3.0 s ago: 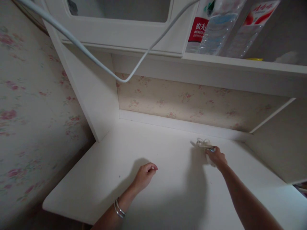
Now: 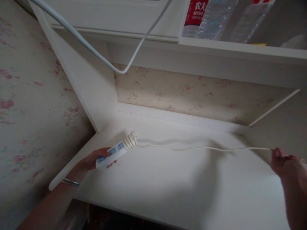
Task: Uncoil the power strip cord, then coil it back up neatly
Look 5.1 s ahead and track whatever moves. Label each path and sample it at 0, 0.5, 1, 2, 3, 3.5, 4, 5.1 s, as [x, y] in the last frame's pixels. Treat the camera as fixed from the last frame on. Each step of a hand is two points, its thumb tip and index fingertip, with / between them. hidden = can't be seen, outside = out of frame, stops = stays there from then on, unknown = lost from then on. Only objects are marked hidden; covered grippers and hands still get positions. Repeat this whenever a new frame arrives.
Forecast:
white power strip with blue sockets and cord: [114, 152] [104, 160] [121, 142] [135, 176] [85, 151] [101, 150] [98, 147] [96, 147]
left hand: [111, 155]/[117, 156] [101, 161]/[108, 160] [117, 143]/[121, 146] [134, 175]/[139, 173] [84, 159]/[91, 156] [103, 152]/[104, 150] [99, 149]/[97, 148] [156, 157]/[147, 160]

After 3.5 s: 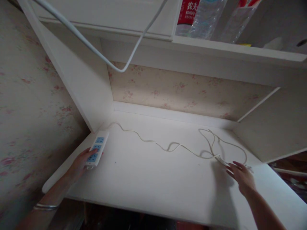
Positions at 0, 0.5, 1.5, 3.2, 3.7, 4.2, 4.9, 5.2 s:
white power strip with blue sockets and cord: [97, 149] [94, 146] [92, 146] [90, 146] [89, 146] [88, 147] [75, 152] [82, 150]
left hand: [100, 151]/[101, 149] [95, 148]/[93, 148] [153, 154]/[144, 157] [151, 148]/[147, 154] [143, 143]/[141, 151] [142, 143]/[142, 152] [156, 149]/[155, 139] [167, 150]/[167, 154]

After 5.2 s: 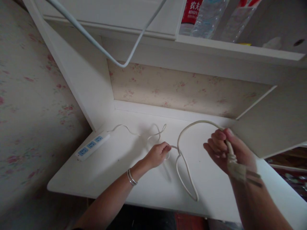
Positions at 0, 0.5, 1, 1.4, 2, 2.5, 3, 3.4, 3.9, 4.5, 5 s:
white power strip with blue sockets and cord: [92, 146] [97, 145] [95, 145] [92, 145] [91, 145] [92, 144] [99, 147] [100, 146] [100, 150] stops
left hand: [170, 147]/[170, 151] [142, 134]/[141, 140] [143, 139]/[144, 141] [130, 147]/[131, 146] [128, 150]/[126, 149] [125, 144]/[124, 144] [126, 147]/[125, 138] [129, 142]/[129, 142] [131, 146]/[130, 135] [133, 146]/[134, 143] [134, 147]/[132, 153]
right hand: [228, 130]/[226, 142] [301, 132]/[299, 142] [209, 130]/[207, 130] [185, 125]/[184, 124] [165, 136]/[163, 133] [166, 151]/[164, 154] [189, 149]/[188, 148] [187, 154]/[183, 151] [159, 148]/[159, 138] [164, 142]/[164, 141] [156, 145]/[154, 144]

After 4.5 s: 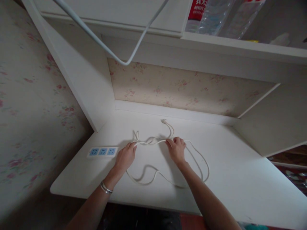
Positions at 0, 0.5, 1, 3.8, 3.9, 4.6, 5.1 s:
white power strip with blue sockets and cord: [103, 152] [105, 153] [103, 152] [98, 155] [99, 156] [100, 158] [95, 157]
left hand: [136, 147]/[136, 143] [137, 147]/[135, 153] [136, 144]/[134, 150] [131, 132]/[128, 140] [131, 132]/[129, 139] [142, 133]/[145, 129] [143, 134]/[141, 135]
right hand: [167, 142]/[167, 140] [159, 145]/[157, 144] [175, 154]/[180, 158] unknown

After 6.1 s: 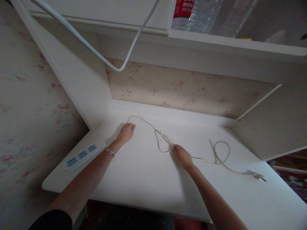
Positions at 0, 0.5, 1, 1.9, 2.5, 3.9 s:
white power strip with blue sockets and cord: [83, 155] [85, 150] [88, 149] [90, 149] [91, 147] [93, 146]
left hand: [134, 125]/[133, 128] [138, 137]/[138, 139] [136, 144]/[137, 144] [136, 147]/[138, 146] [135, 152]/[140, 147] [132, 150]/[134, 144]
right hand: [176, 147]/[174, 148] [187, 158]/[186, 154] [236, 170]/[240, 170] [267, 159]/[266, 155] [134, 145]/[133, 147] [143, 142]/[140, 140]

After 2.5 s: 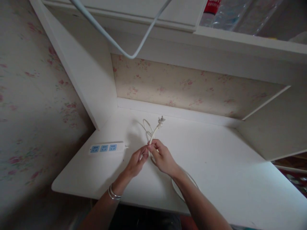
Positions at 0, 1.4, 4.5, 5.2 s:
left hand: [147, 153]/[151, 148] [142, 150]/[143, 145] [139, 144]/[142, 143] [143, 149]/[145, 145]
right hand: [149, 146]/[148, 148] [154, 143]/[150, 140] unknown

